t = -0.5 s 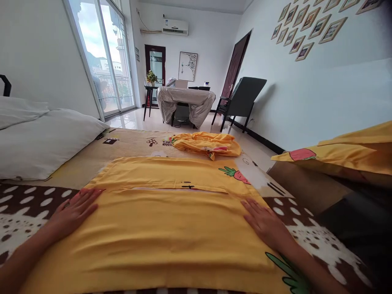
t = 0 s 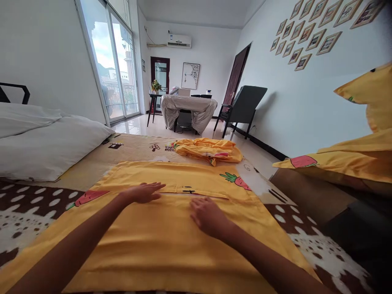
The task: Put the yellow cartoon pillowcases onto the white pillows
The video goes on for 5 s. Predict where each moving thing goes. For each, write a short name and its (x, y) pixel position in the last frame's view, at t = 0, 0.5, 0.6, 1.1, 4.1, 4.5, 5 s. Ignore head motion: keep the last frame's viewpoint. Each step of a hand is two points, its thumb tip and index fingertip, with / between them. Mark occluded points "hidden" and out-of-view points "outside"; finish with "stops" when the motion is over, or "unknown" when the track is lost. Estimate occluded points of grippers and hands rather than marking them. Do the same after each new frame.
left hand: (159, 195)/(164, 185) (177, 193)/(181, 179) (178, 191)/(181, 178) (178, 180)/(176, 169) unknown
right hand: (193, 213)/(192, 209) (176, 205)/(176, 205) (176, 203)/(176, 205) (168, 219)/(172, 221) (228, 200)/(223, 202) (243, 205)/(238, 209) (236, 165)/(226, 156)

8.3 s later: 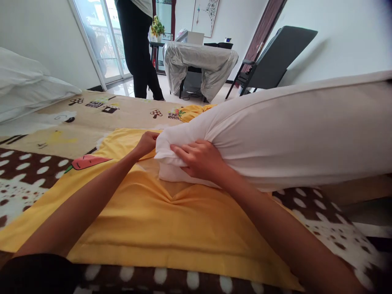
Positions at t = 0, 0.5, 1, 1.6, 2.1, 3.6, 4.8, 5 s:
white pillow: (282, 137) (280, 133) (280, 134) (294, 146) (297, 142) (284, 130) (272, 132) (281, 134)
left hand: (164, 141)/(161, 145) (170, 143)/(167, 140) (151, 131)/(154, 131) (155, 140)/(156, 143) (155, 144)/(154, 148) (173, 157)/(181, 153) (183, 167)/(194, 160) (185, 165)/(194, 156)
right hand: (182, 162)/(172, 148) (181, 147)/(175, 142) (179, 155)/(177, 139) (176, 183)/(170, 169) (177, 173)/(171, 168) (189, 154)/(181, 143) (189, 135)/(183, 130) (188, 149)/(181, 143)

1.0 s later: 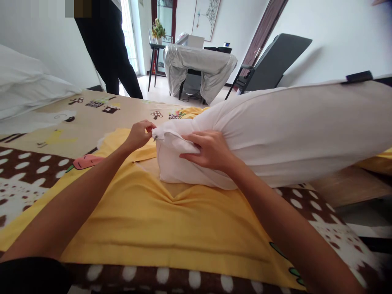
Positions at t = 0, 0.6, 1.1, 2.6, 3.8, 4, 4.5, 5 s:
white pillow: (279, 137) (292, 149) (294, 145) (282, 134) (271, 135) (280, 137) (284, 140) (292, 141)
left hand: (153, 132)/(156, 132) (156, 141)/(157, 144) (156, 145)/(155, 148) (175, 158)/(182, 154) (184, 168)/(194, 161) (186, 166)/(194, 157) (174, 180)/(183, 182) (174, 164)/(171, 167)
right hand: (181, 156)/(180, 140) (177, 183)/(172, 170) (178, 174)/(172, 169) (190, 154)/(182, 144) (191, 136)/(185, 131) (190, 150)/(183, 144) (183, 172)/(180, 160) (187, 175)/(185, 163)

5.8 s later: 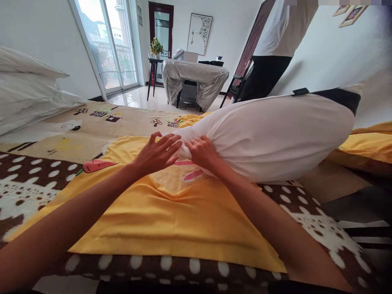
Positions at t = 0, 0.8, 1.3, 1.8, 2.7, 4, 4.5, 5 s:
yellow carrot-print pillowcase: (174, 196) (174, 196) (174, 196) (174, 196) (174, 196) (169, 202) (170, 203) (173, 200)
white pillow: (273, 137) (270, 143) (251, 161) (256, 167) (255, 157) (266, 134) (259, 151) (251, 167)
left hand: (175, 153)/(182, 143) (215, 145)/(212, 121) (184, 144)/(184, 115) (183, 149)/(182, 148) unknown
right hand: (192, 149)/(189, 147) (241, 115)/(269, 109) (212, 129)/(207, 131) (192, 151)/(189, 147) (209, 146)/(202, 116) (240, 105)/(244, 106) unknown

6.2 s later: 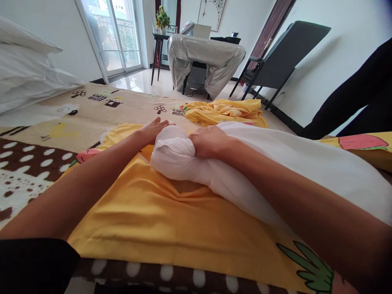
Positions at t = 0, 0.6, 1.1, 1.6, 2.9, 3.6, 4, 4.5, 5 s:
yellow carrot-print pillowcase: (178, 198) (174, 200) (174, 197) (165, 193) (155, 191) (154, 193) (143, 201) (143, 202) (148, 206)
white pillow: (279, 176) (288, 176) hidden hidden (283, 179) (277, 182) (285, 188) (290, 197) (302, 213)
left hand: (167, 141)/(171, 137) (162, 136)/(167, 137) (164, 132)/(163, 129) (127, 156)/(136, 140) (150, 126)/(143, 125) (155, 125)/(145, 131) (148, 144)/(141, 144) (155, 157)/(141, 165) (156, 171)/(140, 179)
right hand: (191, 150)/(191, 145) (185, 157)/(181, 156) unknown

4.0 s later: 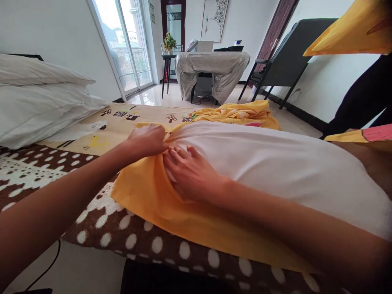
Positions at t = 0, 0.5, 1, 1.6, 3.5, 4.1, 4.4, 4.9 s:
yellow carrot-print pillowcase: (162, 192) (163, 191) (168, 191) (158, 188) hidden (184, 163) (197, 164) (186, 182)
white pillow: (279, 171) (287, 180) (293, 190) (276, 186) hidden (307, 192) (314, 191) (320, 199)
left hand: (165, 145)/(160, 146) (171, 154)/(161, 160) (172, 163)/(162, 168) (166, 148)/(166, 136) (149, 126)/(147, 132) (163, 149)/(167, 155) (185, 148)/(184, 146) (152, 188)/(155, 174)
right hand: (174, 173)/(166, 157) (189, 162)/(177, 156) (198, 160)/(186, 154) (196, 136)/(199, 122) unknown

